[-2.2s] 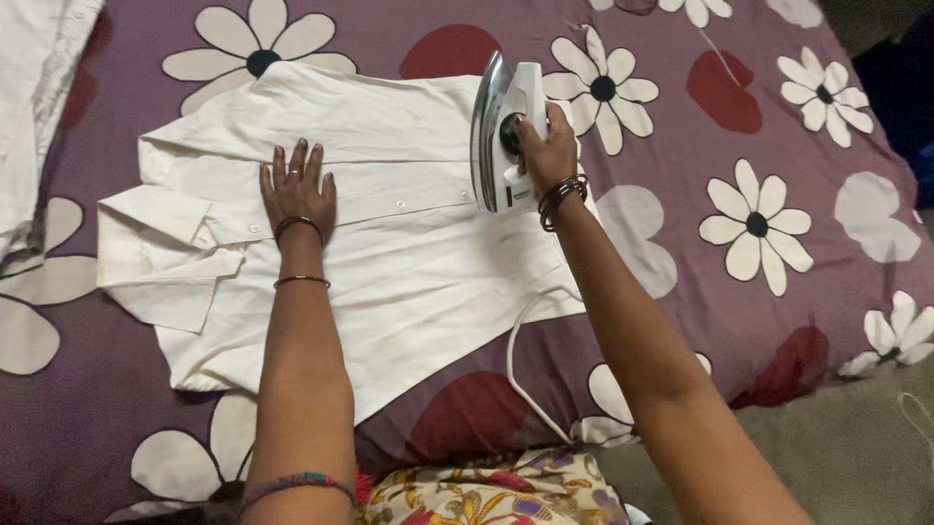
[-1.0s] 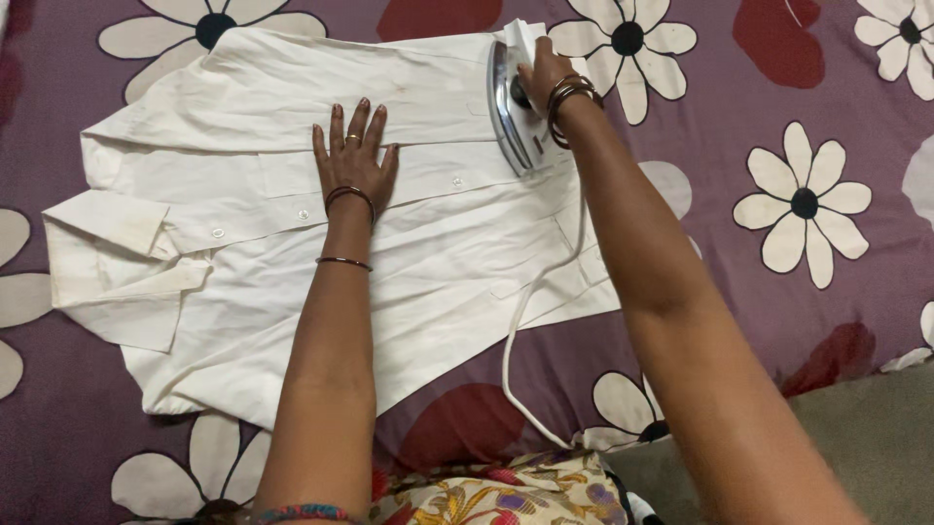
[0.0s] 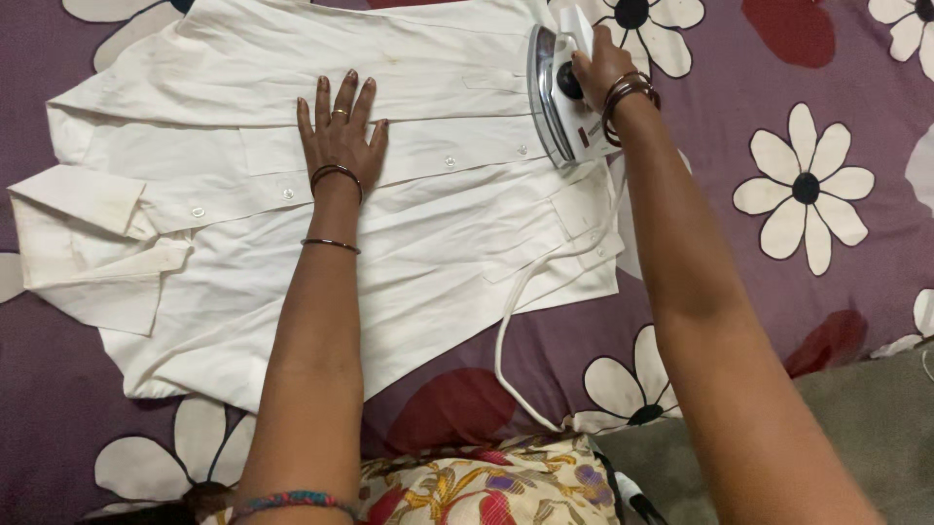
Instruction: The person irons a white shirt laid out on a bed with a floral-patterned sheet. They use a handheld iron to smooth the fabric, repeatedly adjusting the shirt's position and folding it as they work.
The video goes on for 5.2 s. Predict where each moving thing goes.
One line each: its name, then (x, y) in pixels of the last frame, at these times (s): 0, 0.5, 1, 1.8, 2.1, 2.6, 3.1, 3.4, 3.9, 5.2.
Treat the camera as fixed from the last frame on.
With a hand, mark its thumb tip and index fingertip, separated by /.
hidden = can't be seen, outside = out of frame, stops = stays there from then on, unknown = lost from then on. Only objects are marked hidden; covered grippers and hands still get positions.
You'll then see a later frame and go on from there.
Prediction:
white electric iron: (565, 89) (572, 101) (586, 130) (585, 164) (596, 164) (504, 197) (465, 207) (509, 194) (413, 181) (339, 229)
left hand: (382, 125)/(367, 80) (381, 128)/(367, 85) (376, 133)/(360, 90) (378, 175)/(358, 131) (380, 184)/(358, 141) (339, 280)/(316, 235) (331, 283)/(312, 239) (325, 284)/(304, 241) (317, 282)/(294, 242) (257, 318)/(221, 280)
right hand: (576, 57)/(596, 44) (583, 66)/(598, 54) (596, 101)/(610, 89) (596, 137)/(614, 113) (610, 140)/(623, 130) (500, 187)/(510, 166) (455, 202)/(458, 177) (500, 185)/(509, 156) (390, 148)/(421, 139) (315, 196)/(346, 180)

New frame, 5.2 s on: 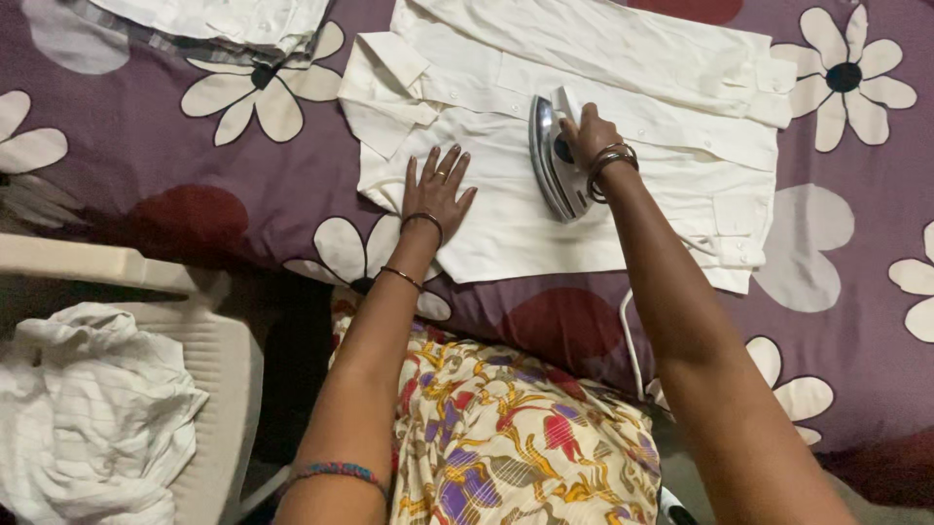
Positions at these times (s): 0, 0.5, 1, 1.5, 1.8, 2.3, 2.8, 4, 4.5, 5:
white electric iron: (559, 156) (516, 141) (476, 113) (473, 80) (428, 56) (419, 59) (409, 84) (507, 211) (500, 244) (517, 280)
cream-white collared shirt: (569, 134) (569, 134) (569, 134) (569, 134) (569, 134) (569, 134) (569, 134) (599, 126) (596, 157) (606, 165)
left hand: (474, 187)/(466, 150) (455, 178)/(449, 144) (448, 167)/(447, 140) (441, 151)/(439, 122) (434, 142)/(428, 108) (432, 139)/(422, 105) (430, 140)/(415, 103) (411, 170)/(401, 166) (412, 181)/(398, 181) (427, 175)/(419, 172)
right hand: (563, 121)/(585, 122) (524, 108)/(545, 110) (475, 75)/(494, 76) (469, 38)/(490, 44) (429, 17)/(448, 22) (411, 15)/(432, 13) (401, 60)/(416, 49) (501, 186)/(515, 184) (493, 225)/(505, 212) (511, 258)/(524, 248)

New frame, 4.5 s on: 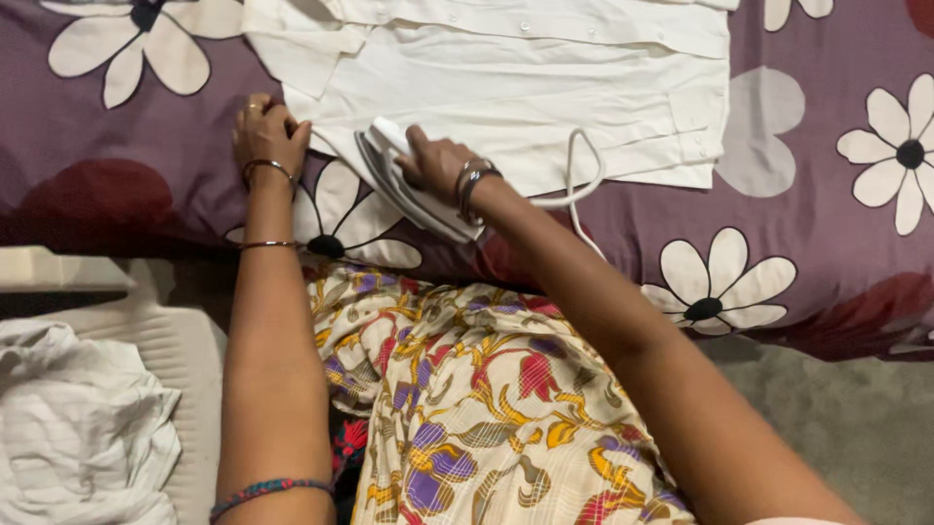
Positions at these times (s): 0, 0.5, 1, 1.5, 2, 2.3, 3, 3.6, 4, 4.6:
white electric iron: (413, 181) (436, 216) (497, 159) (544, 163) (787, 207) (616, 167) (674, 148) (702, 147) (641, 91) (704, 107)
left hand: (308, 128)/(292, 131) (321, 118)/(311, 116) (425, 166)/(418, 129) (425, 169)/(418, 131) (492, 152)/(482, 110) (515, 169)/(508, 129) (511, 165)/(500, 124) (510, 160)/(501, 119) stops
right hand: (399, 162)/(412, 145) (423, 194)/(438, 181) (500, 132)/(516, 116) (549, 132)/(565, 128) (810, 193)/(836, 173) (634, 144)/(649, 122) (691, 115)/(709, 112) (724, 115)/(740, 111) (657, 61)/(677, 53) (730, 76)/(750, 72)

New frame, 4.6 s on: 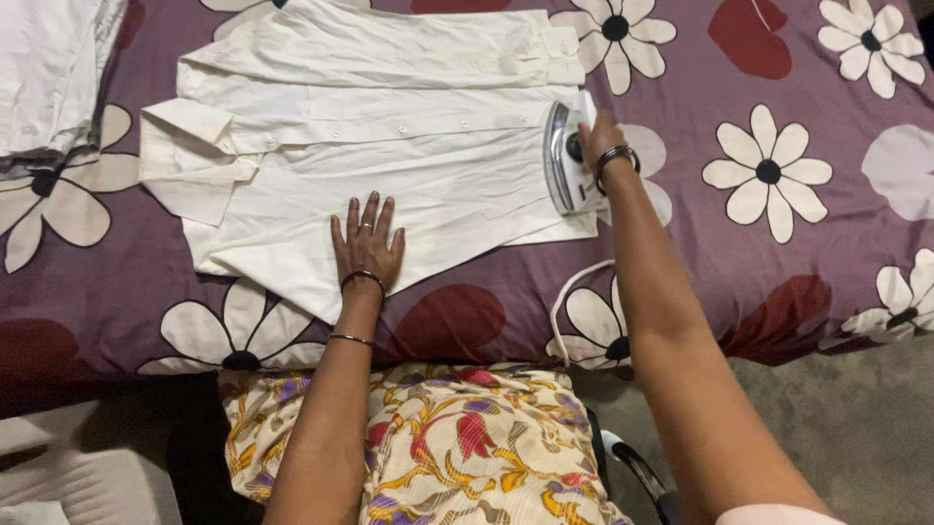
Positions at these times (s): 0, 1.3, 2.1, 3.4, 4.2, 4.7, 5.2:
white electric iron: (569, 155) (544, 84) (583, 122) (735, 138) (734, 155) (701, 103) (701, 103)
left hand: (401, 233)/(388, 199) (403, 224)/(388, 188) (399, 227)/(385, 193) (399, 223)/(388, 196) (397, 234)/(386, 206) (376, 229)/(361, 197) (365, 227)/(347, 193)
right hand: (579, 126)/(596, 119) (551, 45)/(570, 42) (592, 92)/(610, 93) (694, 160)/(716, 147) (679, 185)/(714, 186) (465, 206)/(469, 178) (457, 200)/(456, 177)

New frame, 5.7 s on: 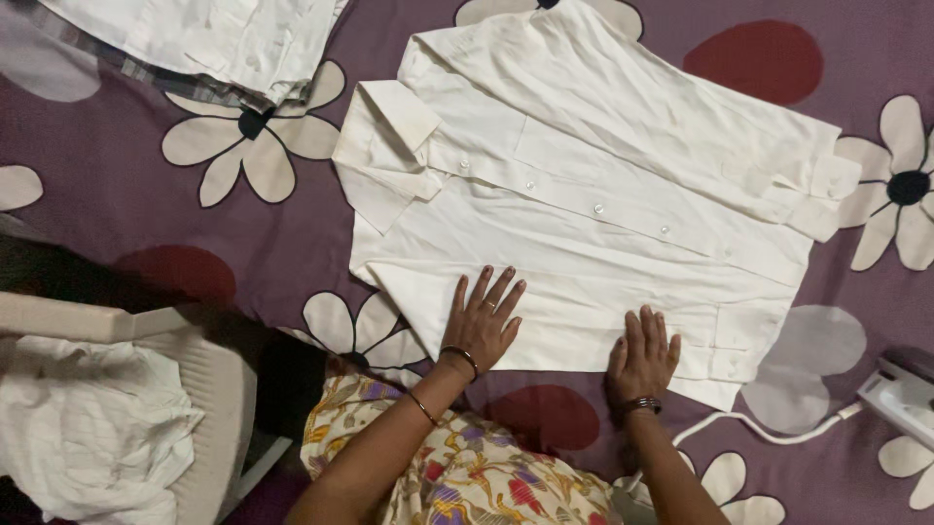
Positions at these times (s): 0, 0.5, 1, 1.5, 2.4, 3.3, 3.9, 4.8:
cream-white collared shirt: (584, 211) (584, 211) (584, 211) (576, 226) (581, 248) (578, 233) (580, 237) (605, 285)
left hand: (519, 320)/(521, 280) (506, 326)/(517, 284) (462, 338)/(460, 319) (391, 324)/(333, 315) (425, 325)/(417, 327) (420, 298)/(419, 299) (421, 284)/(420, 295) (454, 317)/(442, 317)
right hand: (622, 339)/(631, 311) (623, 342)/(636, 311) (611, 286)/(616, 283) (509, 48)/(495, 5) (506, 121)/(502, 95) (512, 124)/(524, 100) (543, 172)/(553, 146) (627, 303)/(627, 269)

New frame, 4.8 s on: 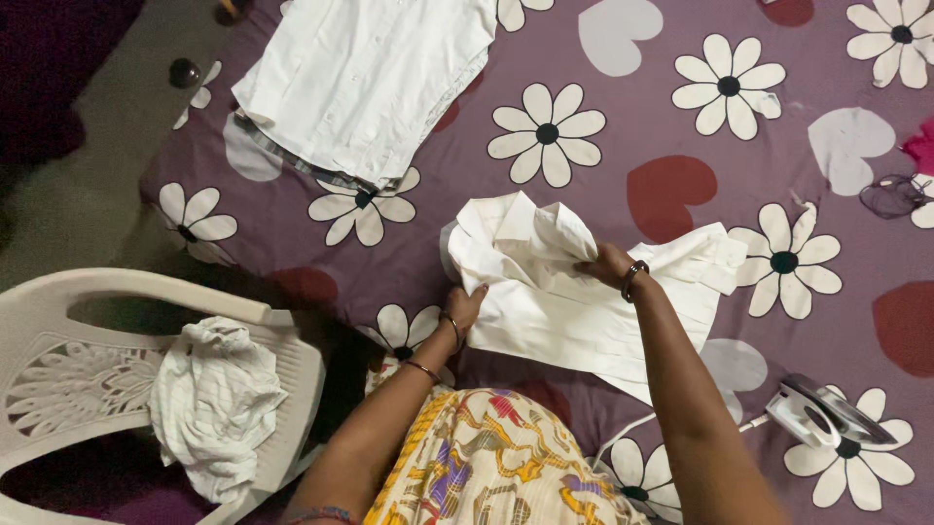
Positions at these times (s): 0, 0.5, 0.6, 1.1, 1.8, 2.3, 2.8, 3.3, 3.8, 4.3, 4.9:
cream-white collared shirt: (576, 295) (550, 260) (542, 250) (518, 204) (466, 140) (273, 73) (207, 4) outside outside (396, 22) (437, 56)
left hand: (486, 286)/(477, 296) (470, 246)/(461, 241) (462, 239)/(459, 227) (428, 201)/(431, 179) (336, 115)/(353, 89) (67, 50)/outside outside outside outside outside (326, 67)/(300, 30)
right hand: (575, 269)/(575, 257) (584, 247)/(589, 222) (584, 245)/(591, 218) (591, 237)/(599, 213) (546, 215)/(560, 180) (379, 172)/(390, 123) (337, 105)/(333, 78) (434, 10)/outside outside outside (474, 118)/(497, 109)

